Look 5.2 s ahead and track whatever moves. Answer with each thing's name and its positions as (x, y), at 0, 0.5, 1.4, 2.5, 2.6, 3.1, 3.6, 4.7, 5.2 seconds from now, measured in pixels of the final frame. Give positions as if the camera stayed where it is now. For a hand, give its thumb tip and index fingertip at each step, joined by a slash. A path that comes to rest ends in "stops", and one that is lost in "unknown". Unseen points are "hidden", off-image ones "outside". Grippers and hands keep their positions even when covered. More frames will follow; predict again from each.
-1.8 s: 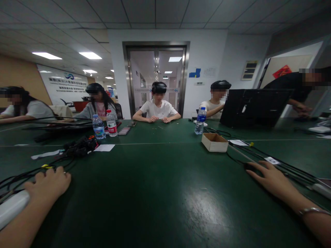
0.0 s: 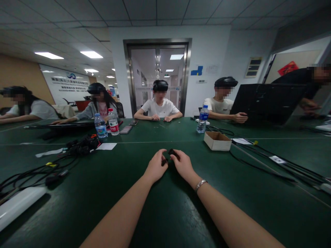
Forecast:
left hand: (166, 164)/(167, 152) (166, 158)/(164, 155) (165, 155)/(164, 154) (163, 151)/(161, 160) (163, 151)/(161, 160) (165, 154)/(164, 154) (164, 153)/(164, 148) (161, 151)/(160, 157) (162, 154)/(162, 150)
right hand: (172, 155)/(169, 150) (174, 152)/(176, 152) (169, 158)/(170, 152) (167, 160)/(168, 153) (167, 160)/(168, 153) (168, 158)/(169, 152) (168, 154)/(168, 154) stops

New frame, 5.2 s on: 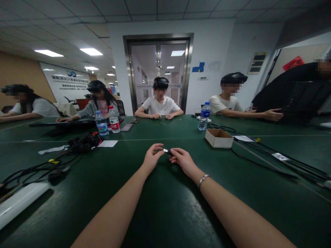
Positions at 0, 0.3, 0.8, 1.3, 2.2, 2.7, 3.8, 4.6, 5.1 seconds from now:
left hand: (164, 151)/(163, 147) (165, 150)/(163, 154) (166, 154)/(162, 146) (165, 152)/(165, 156) (167, 153)/(166, 155) (165, 152)/(165, 151) (164, 151)/(164, 157) stops

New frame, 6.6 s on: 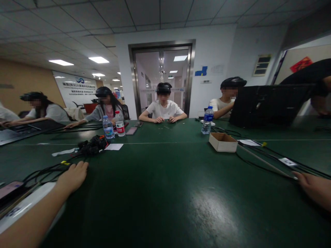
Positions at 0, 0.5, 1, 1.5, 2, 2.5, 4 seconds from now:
small black adapter with metal plug: hidden hidden (156, 160) (165, 156) (170, 157) stops
left hand: (85, 170)/(88, 169) (143, 163)/(144, 159) (160, 161)/(158, 158) (164, 150)/(165, 151) (164, 150)/(162, 149) (167, 154)/(166, 152) (167, 155)/(167, 153)

